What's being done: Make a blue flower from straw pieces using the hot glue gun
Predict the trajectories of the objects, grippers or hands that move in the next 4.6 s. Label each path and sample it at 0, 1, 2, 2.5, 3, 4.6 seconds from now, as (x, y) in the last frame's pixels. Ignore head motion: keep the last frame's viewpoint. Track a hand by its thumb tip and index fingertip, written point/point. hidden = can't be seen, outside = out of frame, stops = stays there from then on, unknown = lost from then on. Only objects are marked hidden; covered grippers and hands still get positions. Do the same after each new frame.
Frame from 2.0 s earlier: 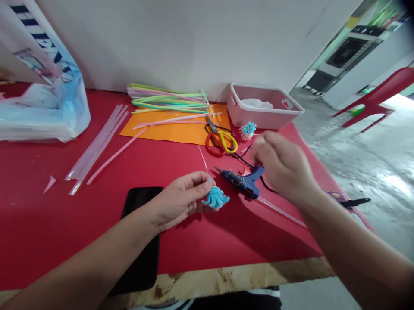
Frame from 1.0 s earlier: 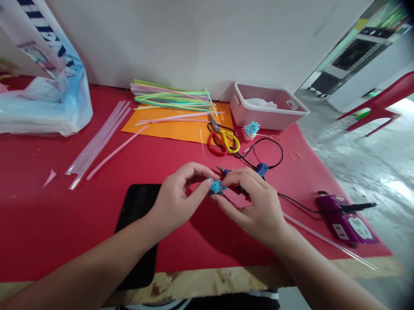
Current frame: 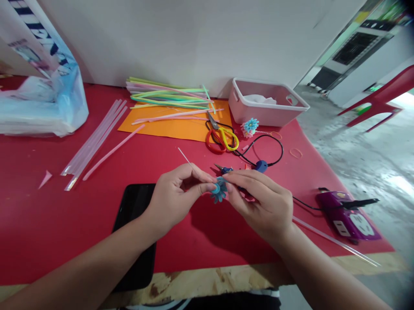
blue straw flower on thin stem: (219, 189) (219, 187) (224, 179) (221, 179) (222, 182) (210, 176)
blue hot glue gun: (249, 171) (249, 171) (249, 171) (249, 171) (249, 171) (291, 168)
left hand: (218, 185)/(210, 185) (215, 182)/(207, 183) (212, 189)/(218, 191) (215, 189)/(212, 190) (213, 185)/(217, 185) (203, 168)/(201, 169)
right hand: (229, 185)/(222, 184) (221, 196)/(218, 189) (229, 192)/(225, 193) (226, 191)/(222, 193) (226, 188)/(223, 182) (263, 177)/(261, 170)

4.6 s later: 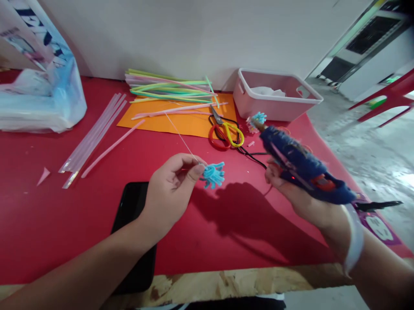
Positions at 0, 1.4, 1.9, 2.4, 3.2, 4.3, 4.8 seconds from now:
blue straw flower on thin stem: (213, 175) (208, 173) (202, 164) (208, 176) (209, 181) (216, 187) (213, 185)
blue hot glue gun: (303, 166) (262, 212) (244, 184) (267, 166) stops
left hand: (206, 166)/(203, 167) (201, 170)/(201, 173) (192, 160)/(192, 160) (199, 170)/(203, 169) (204, 173)/(205, 177) (210, 176)/(209, 178) (208, 174)/(206, 177)
right hand: (270, 176)/(268, 168) (260, 211)/(254, 197) (259, 174)/(244, 170) (220, 176)/(219, 172) (218, 189)/(212, 192) (227, 179)/(224, 184) (221, 190)/(219, 190)

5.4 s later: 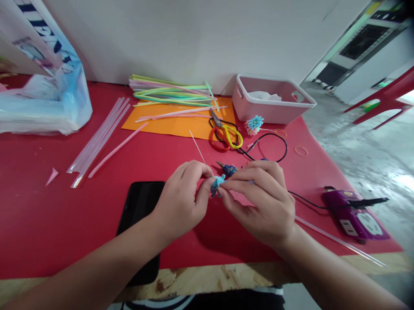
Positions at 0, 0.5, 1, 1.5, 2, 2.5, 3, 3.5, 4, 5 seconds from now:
blue straw flower on thin stem: (217, 184) (221, 176) (228, 164) (231, 163) (227, 166) (222, 162) (224, 163) (245, 204) (238, 217) (234, 186)
left hand: (211, 179)/(212, 181) (210, 174)/(210, 175) (215, 188)/(224, 189) (224, 179)/(218, 170) (222, 172)/(218, 175) (221, 170)/(211, 180) (224, 172)/(212, 180) (238, 207)/(225, 211) (224, 216)/(223, 217) (216, 198)/(217, 203)
right hand: (222, 188)/(222, 188) (223, 188)/(227, 190) (233, 174)/(228, 189) (230, 177)/(230, 186) (230, 178)/(231, 191) (226, 177)/(224, 186) (220, 176)/(220, 180) (231, 202)/(232, 205) (224, 192)/(224, 202) (237, 198)/(228, 201)

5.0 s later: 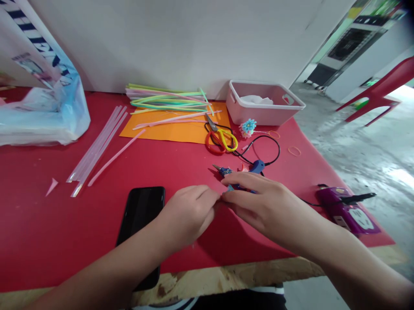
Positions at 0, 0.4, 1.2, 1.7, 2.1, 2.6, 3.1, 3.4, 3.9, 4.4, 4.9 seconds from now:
blue straw flower on thin stem: (230, 189) (230, 185) (220, 171) (211, 161) (207, 161) (228, 167) (244, 164) (249, 167) (243, 164) (228, 175) (179, 136)
left hand: (213, 201)/(215, 206) (217, 196)/(217, 204) (217, 187)/(210, 191) (208, 178)/(202, 181) (204, 168)/(196, 170) (203, 166)/(197, 161) (193, 166)/(194, 164) (206, 168)/(200, 164) (210, 173)/(212, 172) (225, 193)/(219, 189) (190, 155)/(183, 155)
right hand: (233, 200)/(225, 203) (233, 195)/(223, 197) (221, 189)/(214, 193) (213, 180)/(209, 189) (199, 185)/(208, 168) (221, 174)/(215, 171) (237, 168)/(231, 164) (237, 176)/(236, 171) (233, 177)/(230, 177) (219, 191)/(215, 187) (263, 170)/(249, 169)

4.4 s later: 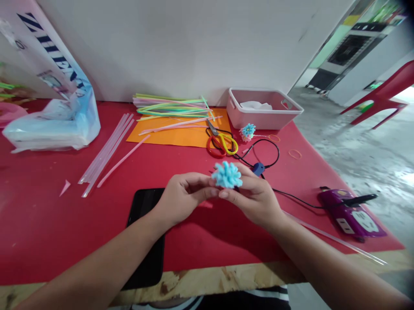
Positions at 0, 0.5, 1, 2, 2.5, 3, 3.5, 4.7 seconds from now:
blue straw flower on thin stem: (227, 176) (182, 139) (164, 134) (172, 135) (170, 136) (169, 135) (166, 135) (190, 158)
blue hot glue gun: (257, 171) (244, 181) (246, 167) stops
left hand: (224, 192)/(219, 188) (192, 157)/(185, 157) (180, 151)/(173, 152) (186, 153)/(179, 154) (184, 153)/(177, 154) (182, 152)/(175, 153) (180, 152)/(173, 154) (194, 169)/(183, 165)
right hand: (219, 190)/(215, 187) (263, 172)/(250, 171) (197, 200)/(187, 184) (229, 199)/(218, 196) (208, 202)/(196, 203) (196, 197)/(190, 203) (191, 209)/(185, 214) (261, 80)/(261, 79)

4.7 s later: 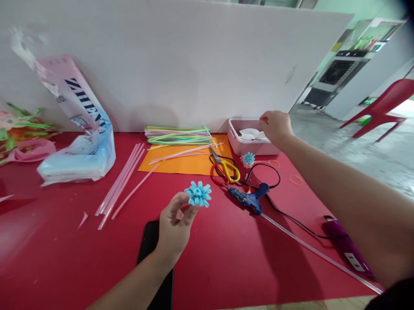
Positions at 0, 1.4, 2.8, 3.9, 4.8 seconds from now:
blue straw flower on thin stem: (199, 194) (221, 213) (224, 223) (225, 223) (227, 227)
left hand: (202, 205)/(192, 201) (216, 213)/(210, 191) (224, 224)/(225, 211) (228, 229)/(226, 215) (231, 236)/(230, 220)
right hand: (257, 116)/(257, 115) (228, 226)/(227, 227) (231, 233)/(234, 226) (234, 223)/(233, 221) (236, 223)/(234, 224)

